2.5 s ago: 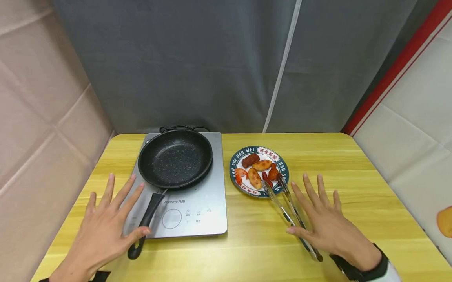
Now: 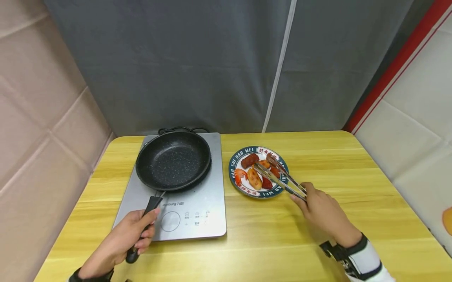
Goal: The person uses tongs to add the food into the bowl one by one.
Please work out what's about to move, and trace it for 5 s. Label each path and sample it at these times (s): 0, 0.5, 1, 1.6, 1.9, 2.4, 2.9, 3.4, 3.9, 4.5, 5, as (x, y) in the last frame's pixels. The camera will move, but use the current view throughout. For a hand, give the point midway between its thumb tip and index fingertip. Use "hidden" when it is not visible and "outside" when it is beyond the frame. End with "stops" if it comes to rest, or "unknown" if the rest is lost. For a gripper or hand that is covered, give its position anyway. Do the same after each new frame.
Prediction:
metal tongs: (284, 179) (277, 166) (273, 162) (269, 157) (268, 155) (271, 157) (273, 153) (272, 156) (268, 160) (265, 161) (268, 157)
right hand: (297, 192) (289, 174) (283, 166) (282, 158) (281, 156) (282, 159) (285, 154) (284, 159) (281, 162) (276, 165) (280, 162)

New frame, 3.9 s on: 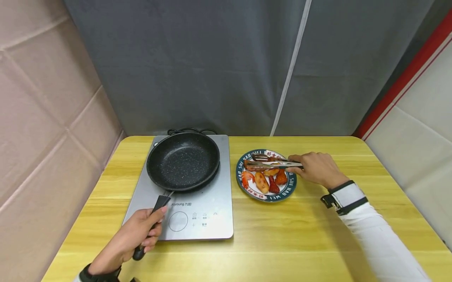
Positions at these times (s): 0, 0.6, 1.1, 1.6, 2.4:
metal tongs: (276, 163) (273, 164) (276, 161) (279, 158) (270, 151)
reddish-brown rectangular meat piece: (254, 164) (254, 164) (259, 158) (262, 157) (248, 148)
right hand: (289, 166) (284, 169) (288, 165) (292, 166) (282, 159)

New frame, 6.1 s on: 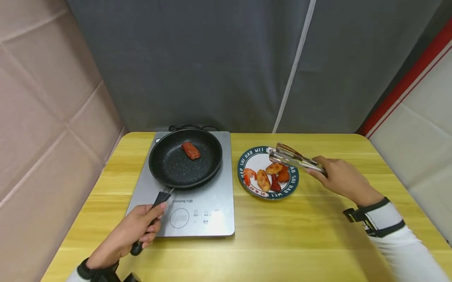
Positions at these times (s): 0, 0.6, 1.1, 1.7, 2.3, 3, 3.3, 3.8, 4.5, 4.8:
metal tongs: hidden (313, 176) (300, 182) (297, 180) (302, 174) (270, 157) (244, 152) (218, 151) (210, 154) (209, 155)
orange-red chicken drumstick: (283, 174) (283, 174) (283, 174) (283, 168) (283, 165) (248, 147) (223, 146) (203, 150) (205, 155) (205, 156)

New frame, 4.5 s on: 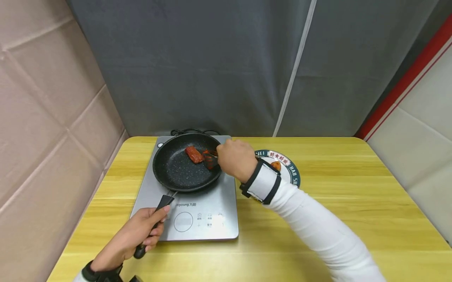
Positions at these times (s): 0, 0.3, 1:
metal tongs: (215, 157) (213, 158) (212, 149)

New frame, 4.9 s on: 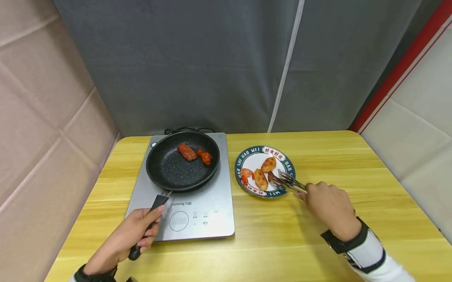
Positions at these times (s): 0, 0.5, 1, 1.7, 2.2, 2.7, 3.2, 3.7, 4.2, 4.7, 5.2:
metal tongs: (292, 184) (294, 180) (282, 166) (221, 159) (206, 167) (206, 167) (203, 163) (202, 165) (213, 155) (204, 169) (204, 167)
dark red chicken drumstick: (275, 180) (278, 174) (258, 158) (204, 157) (193, 168) (193, 168) (196, 166) (194, 166) (191, 173) stops
right hand: (306, 200) (311, 194) (297, 178) (235, 170) (216, 173) (215, 172) (211, 167) (211, 171) (224, 167) (212, 174) (213, 172)

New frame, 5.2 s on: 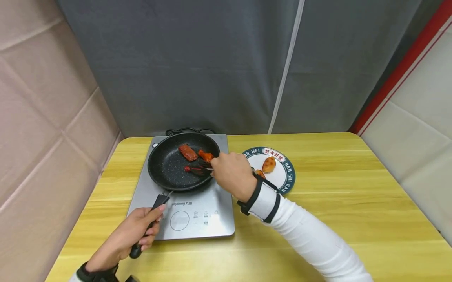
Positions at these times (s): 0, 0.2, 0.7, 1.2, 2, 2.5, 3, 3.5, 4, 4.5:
metal tongs: (206, 168) (205, 167) (227, 152) (283, 165) (279, 171) (279, 172) (282, 172) (273, 159) (246, 148) (211, 153)
golden grilled chicken wing: (268, 164) (268, 164) (268, 164) (268, 164) (268, 164) (267, 164) (267, 164) (252, 150) (225, 140) (190, 147)
right hand: (215, 172) (214, 172) (241, 166) (294, 177) (288, 186) (288, 186) (290, 182) (282, 170) (257, 161) (224, 163)

